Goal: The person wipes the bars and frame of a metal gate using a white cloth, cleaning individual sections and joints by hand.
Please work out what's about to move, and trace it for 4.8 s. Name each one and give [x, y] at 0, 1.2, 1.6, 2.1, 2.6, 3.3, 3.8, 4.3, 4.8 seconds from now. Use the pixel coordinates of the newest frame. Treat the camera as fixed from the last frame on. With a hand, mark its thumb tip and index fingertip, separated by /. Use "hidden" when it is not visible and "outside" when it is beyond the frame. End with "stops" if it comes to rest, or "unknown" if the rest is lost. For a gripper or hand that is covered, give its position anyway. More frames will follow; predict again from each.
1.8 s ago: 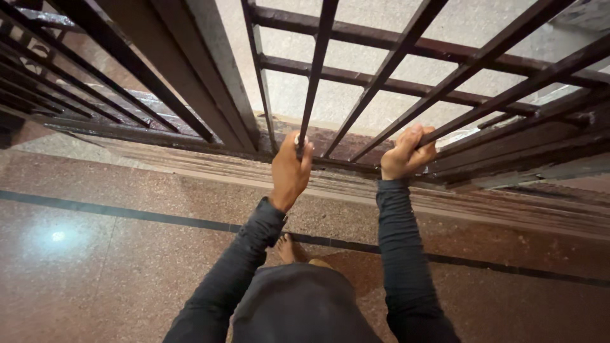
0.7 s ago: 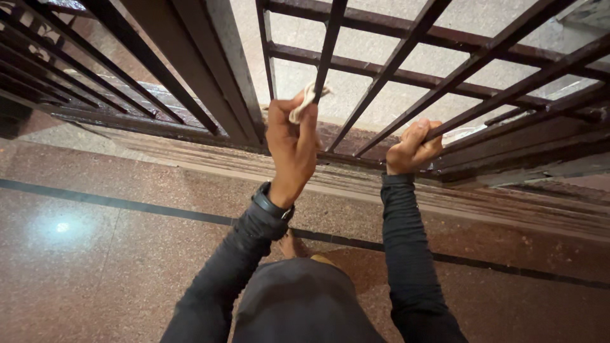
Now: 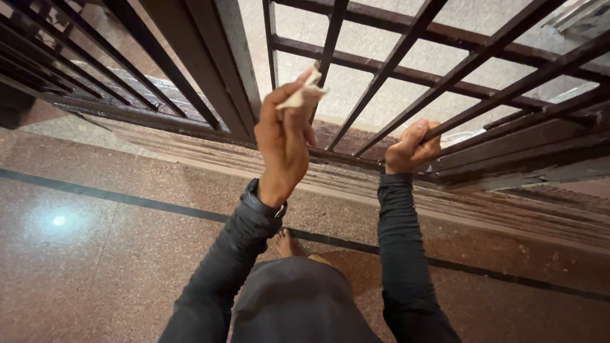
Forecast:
small white cloth: [304, 92] [315, 126] [315, 134] [329, 88] [312, 138] [360, 94] [344, 108] [375, 96] [351, 123]
left hand: [298, 104]/[299, 85] [321, 125]/[314, 117] [319, 132]/[314, 123] [332, 90]/[321, 69] [311, 139]/[308, 128] [357, 107]/[359, 82] [335, 117]/[339, 82] [370, 100]/[371, 87] [354, 125]/[349, 110]

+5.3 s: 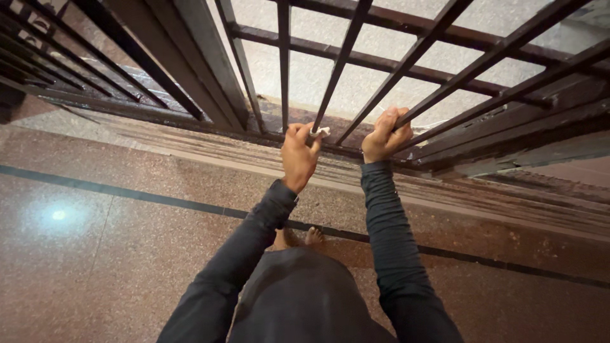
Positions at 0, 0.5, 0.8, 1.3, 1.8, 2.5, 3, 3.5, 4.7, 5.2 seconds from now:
small white cloth: [319, 131] [347, 76] [331, 100] [316, 130] [330, 97] [318, 119] [319, 134] [315, 132] [354, 97] [381, 91]
left hand: [320, 133]/[315, 122] [342, 74]/[333, 64] [338, 93]/[323, 89] [320, 130]/[309, 126] [329, 98]/[323, 79] [320, 118]/[321, 106] [312, 135]/[311, 123] [313, 133]/[312, 124] [351, 106]/[347, 77] [374, 93]/[370, 74]
right hand: [394, 110]/[386, 122] [392, 109]/[384, 121] [391, 109]/[382, 123] [390, 106]/[382, 120] [387, 109]/[381, 124] [389, 107]/[382, 121] [389, 106]/[382, 122] [387, 107]/[379, 120] [381, 109]/[374, 121] [382, 109]/[374, 117]

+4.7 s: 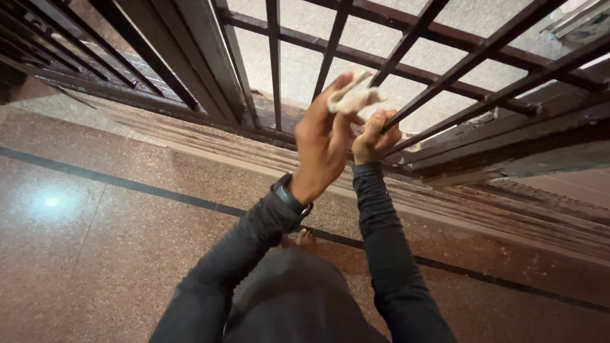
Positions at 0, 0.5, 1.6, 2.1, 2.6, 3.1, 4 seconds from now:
small white cloth: [354, 96] [382, 93] [342, 142] [337, 153] [362, 160] [442, 135] [401, 108]
left hand: [350, 106]/[348, 76] [374, 95]/[372, 76] [335, 143]/[339, 132] [329, 153]/[339, 146] [353, 157]/[370, 154] [387, 66]/[412, 55] [379, 66]/[404, 54]
right hand: [381, 112]/[374, 124] [382, 112]/[375, 120] [384, 112]/[375, 124] [374, 115]/[382, 113] [359, 159]/[366, 150] [447, 131]/[443, 149] [406, 106]/[429, 94]

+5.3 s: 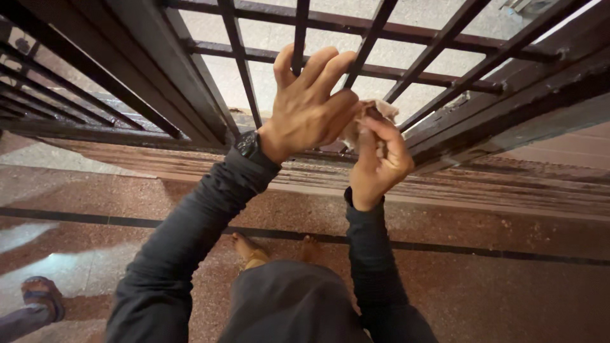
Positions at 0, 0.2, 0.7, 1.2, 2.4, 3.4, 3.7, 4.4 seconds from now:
small white cloth: [374, 116] [381, 121] [378, 126] [415, 120] [382, 110] [382, 90] [387, 89] [366, 113]
left hand: [359, 103]/[343, 104] [362, 101]/[342, 103] [355, 100]/[341, 100] [339, 81]/[334, 93] [334, 78]/[332, 92] [337, 80]/[331, 91] [340, 82]/[332, 88] [333, 77]/[330, 89]
right hand: [368, 126]/[369, 121] [400, 141]/[409, 137] [380, 133]/[381, 128] [407, 119]/[421, 115] [399, 116]/[387, 108] [368, 83]/[371, 92] [359, 90]/[368, 99] [373, 104]/[366, 106]

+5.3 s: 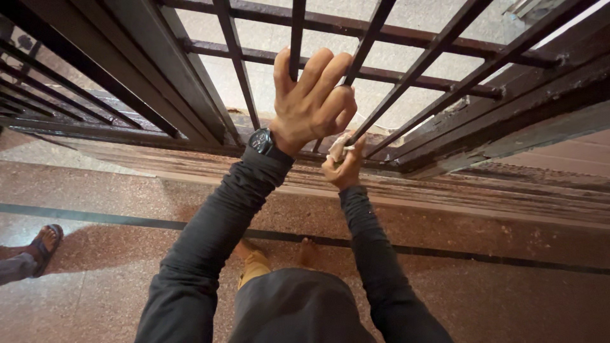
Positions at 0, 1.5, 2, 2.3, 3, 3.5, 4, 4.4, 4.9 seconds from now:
small white cloth: [341, 149] [379, 110] [360, 126] [351, 137] [350, 133] [377, 102] [379, 101] [371, 110] [363, 120]
right hand: [329, 152]/[346, 133] [357, 97]/[365, 111] [348, 116]/[349, 126] [339, 129]/[344, 139] [338, 126]/[343, 130] [356, 89]/[366, 109] [359, 89]/[366, 107] [353, 102]/[362, 118] [347, 112]/[355, 127]

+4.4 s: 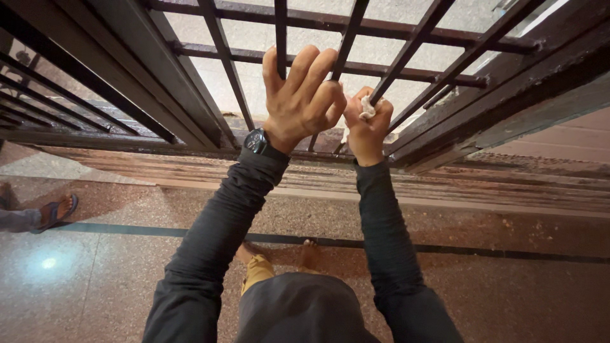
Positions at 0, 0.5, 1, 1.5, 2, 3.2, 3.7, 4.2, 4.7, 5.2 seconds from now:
small white cloth: [365, 108] [358, 118] [352, 124] [346, 132] [344, 133] [370, 104] [354, 122] [336, 142] [378, 91] [340, 137]
right hand: [346, 100]/[356, 116] [341, 110]/[350, 125] [339, 116]/[344, 128] [333, 124]/[342, 138] [332, 126]/[339, 138] [350, 99]/[363, 108] [342, 115]/[347, 126] [324, 135]/[334, 146] [353, 81]/[368, 96] [328, 132]/[337, 143]

